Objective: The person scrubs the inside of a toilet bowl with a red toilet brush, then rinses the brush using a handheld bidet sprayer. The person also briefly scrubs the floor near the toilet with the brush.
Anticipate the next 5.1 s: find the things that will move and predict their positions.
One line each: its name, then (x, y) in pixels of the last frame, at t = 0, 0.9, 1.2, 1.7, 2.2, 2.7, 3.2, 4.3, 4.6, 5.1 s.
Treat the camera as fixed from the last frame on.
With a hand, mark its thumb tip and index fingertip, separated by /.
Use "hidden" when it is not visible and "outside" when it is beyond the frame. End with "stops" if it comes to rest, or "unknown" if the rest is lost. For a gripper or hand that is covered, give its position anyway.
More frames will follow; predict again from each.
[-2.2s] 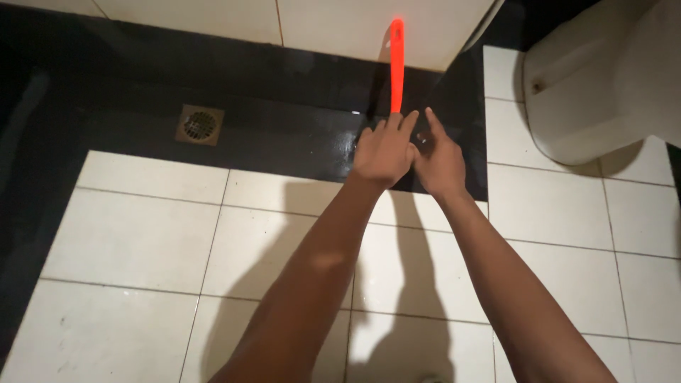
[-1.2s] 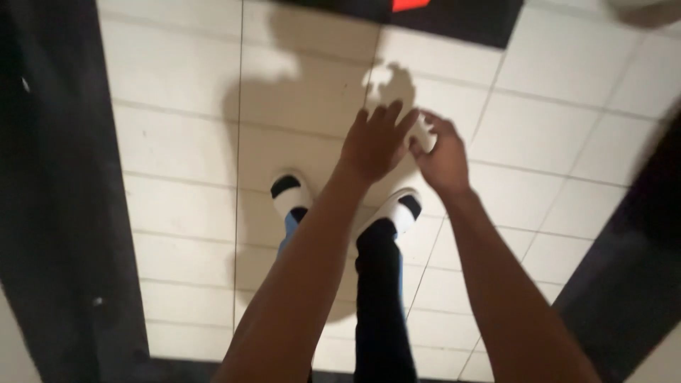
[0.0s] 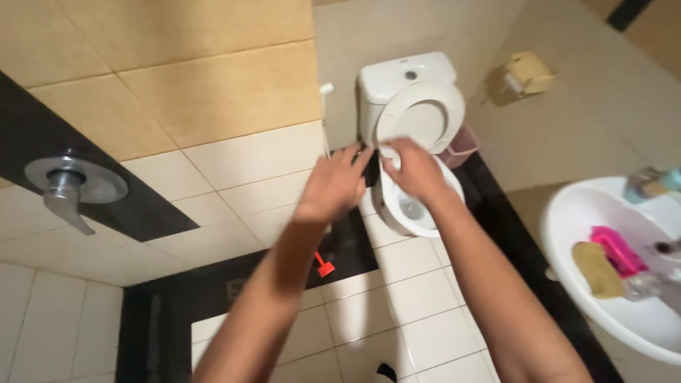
white handheld bidet sprayer: (325, 93) (325, 93) (325, 93) (325, 93) (311, 59) (307, 60) (328, 46) (389, 95) (388, 110) (451, 169)
left hand: (359, 182)/(369, 146) (462, 120)/(481, 75) (408, 101)/(410, 65) (355, 67)/(346, 45) (340, 47)/(319, 25) (354, 51)/(325, 33) (359, 38)/(331, 24) (403, 74)/(388, 54) (400, 94)/(385, 73) (479, 164)/(465, 152)
right hand: (383, 161)/(383, 144) (482, 104)/(481, 82) (429, 100)/(422, 81) (352, 74)/(347, 52) (329, 51)/(318, 29) (323, 37)/(314, 27) (346, 16)/(340, 8) (405, 67)/(405, 52) (401, 88)/(401, 75) (482, 163)/(485, 147)

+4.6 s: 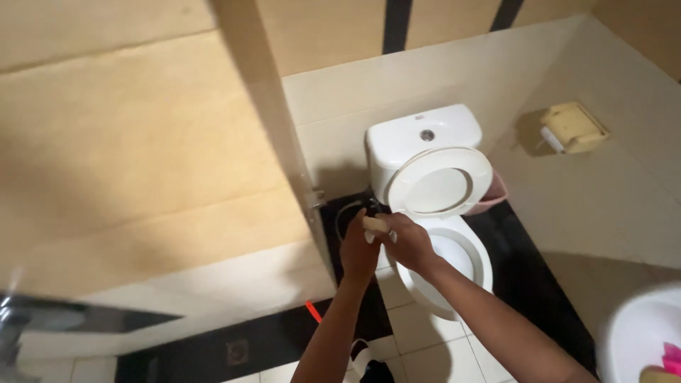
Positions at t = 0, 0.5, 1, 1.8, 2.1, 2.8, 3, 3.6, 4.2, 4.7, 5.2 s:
white handheld bidet sprayer: (376, 226) (459, 319) (559, 354) (455, 217) (463, 191) (461, 164) (472, 142) (428, 133) (366, 143) (374, 136) (387, 128)
left hand: (379, 233)/(361, 210) (472, 338)/(455, 318) (571, 370)/(565, 353) (465, 226)/(455, 210) (472, 199)/(464, 184) (463, 178)/(458, 154) (475, 153)/(473, 130) (432, 142)/(430, 117) (370, 151)/(363, 126) (376, 143)/(372, 120) (389, 136)/(386, 112)
right hand: (377, 235)/(377, 217) (475, 342)/(478, 323) (584, 378)/(586, 357) (468, 228)/(463, 210) (478, 197)/(472, 179) (482, 168)/(473, 150) (493, 149)/(484, 129) (442, 136)/(434, 120) (375, 146)/(367, 130) (385, 137)/(378, 119) (398, 128)/(391, 115)

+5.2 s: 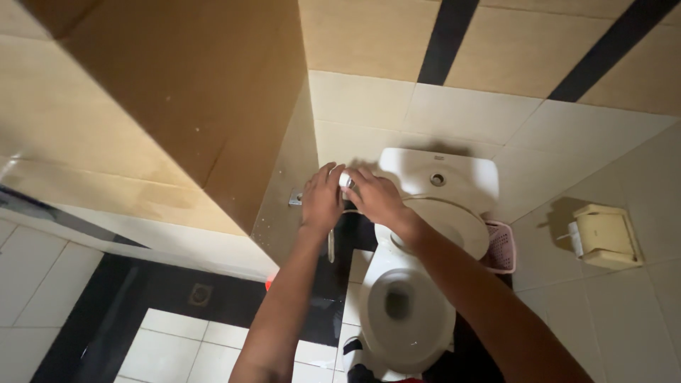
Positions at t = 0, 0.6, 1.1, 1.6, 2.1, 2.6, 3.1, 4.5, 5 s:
white handheld bidet sprayer: (346, 180) (355, 194) (356, 210) (364, 219) (372, 234) (390, 288) (404, 370) (416, 364) outside
left hand: (337, 191)/(341, 166) (347, 203)/(352, 180) (350, 219)/(354, 197) (356, 227)/(362, 205) (364, 242)/(369, 219) (382, 297)/(389, 273) (392, 377)/(402, 352) (403, 369)/(412, 343) outside/(435, 363)
right hand: (343, 189)/(346, 170) (353, 203)/(356, 185) (355, 219)/(357, 201) (362, 228)/(364, 211) (370, 243)/(374, 227) (388, 300)/(393, 281) outside/(406, 364) (413, 380)/(417, 352) outside/(438, 371)

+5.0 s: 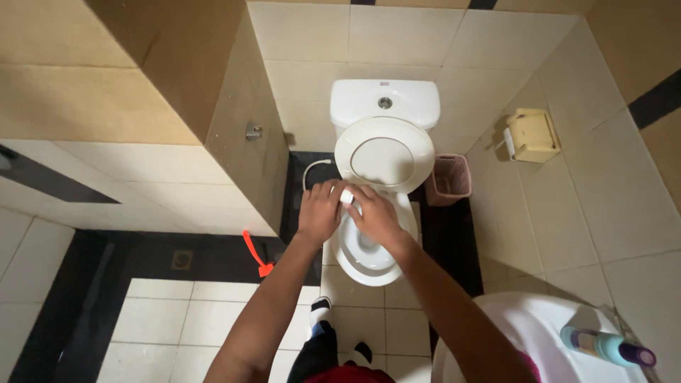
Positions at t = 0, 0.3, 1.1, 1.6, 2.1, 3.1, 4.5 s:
white handheld bidet sprayer: (347, 197) (350, 189) (318, 128) (298, 99) (292, 94) (320, 101) (296, 145)
left hand: (339, 205)/(345, 181) (343, 199)/(348, 175) (316, 141)/(315, 119) (301, 110)/(292, 89) (295, 107)/(284, 86) (321, 117)/(307, 94) (300, 152)/(271, 127)
right hand: (347, 205)/(348, 186) (351, 200)/(351, 179) (320, 133)/(320, 119) (299, 105)/(301, 91) (293, 97)/(289, 83) (326, 107)/(316, 92) (306, 145)/(292, 146)

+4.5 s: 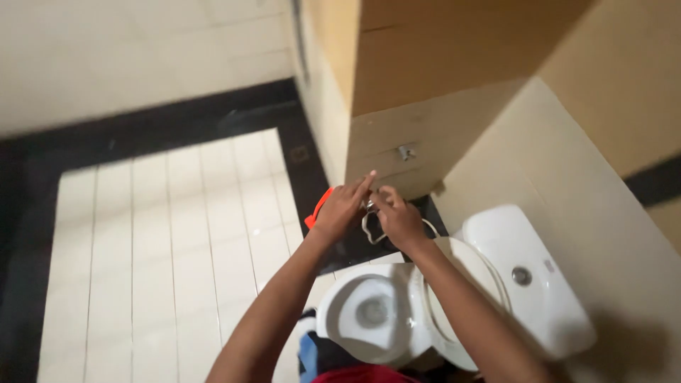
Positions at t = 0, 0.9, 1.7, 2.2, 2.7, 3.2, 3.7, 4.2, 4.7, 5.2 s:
white handheld bidet sprayer: (371, 202) (379, 213) (328, 243) (320, 236) (321, 211) (339, 206) (355, 210) (349, 222) (326, 221) (321, 224)
left hand: (367, 209)/(371, 170) (385, 232)/(376, 207) (316, 257)/(319, 237) (305, 246)/(313, 227) (314, 252)/(310, 226) (330, 243)/(330, 221) (354, 245)/(358, 225) (352, 251)/(349, 225) (331, 250)/(324, 222) (325, 243)/(321, 222)
right hand: (380, 212)/(371, 198) (383, 216)/(377, 199) (341, 258)/(326, 232) (334, 252)/(325, 236) (332, 230)/(331, 211) (351, 225)/(349, 208) (366, 224)/(363, 210) (357, 239)/(358, 227) (336, 239)/(338, 225) (336, 242)/(332, 223)

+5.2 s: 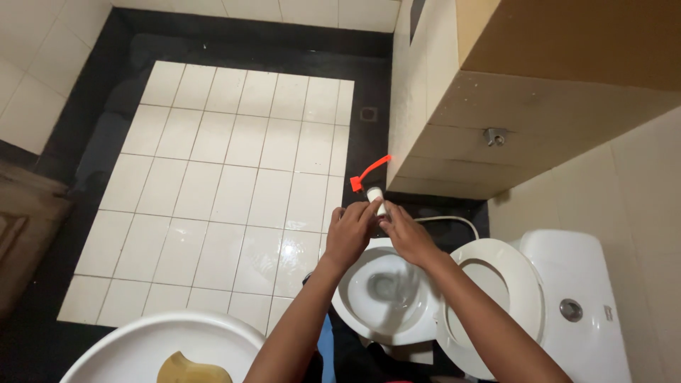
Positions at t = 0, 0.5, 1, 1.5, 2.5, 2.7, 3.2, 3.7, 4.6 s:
white handheld bidet sprayer: (376, 199) (400, 205) (409, 201) (410, 196) (416, 197) (421, 199) (419, 192) (406, 184) (400, 182)
left hand: (373, 222)/(378, 198) (395, 233)/(403, 207) (401, 229)/(414, 204) (409, 221)/(417, 198) (410, 225)/(422, 199) (412, 227)/(426, 201) (411, 221)/(423, 194) (396, 209)/(408, 183) (391, 205)/(402, 181)
right hand: (384, 223)/(386, 202) (405, 230)/(407, 211) (412, 225)/(418, 206) (417, 220)/(418, 196) (422, 223)/(428, 203) (425, 226)/(429, 201) (425, 221)/(430, 199) (408, 211)/(419, 192) (402, 211)/(415, 185)

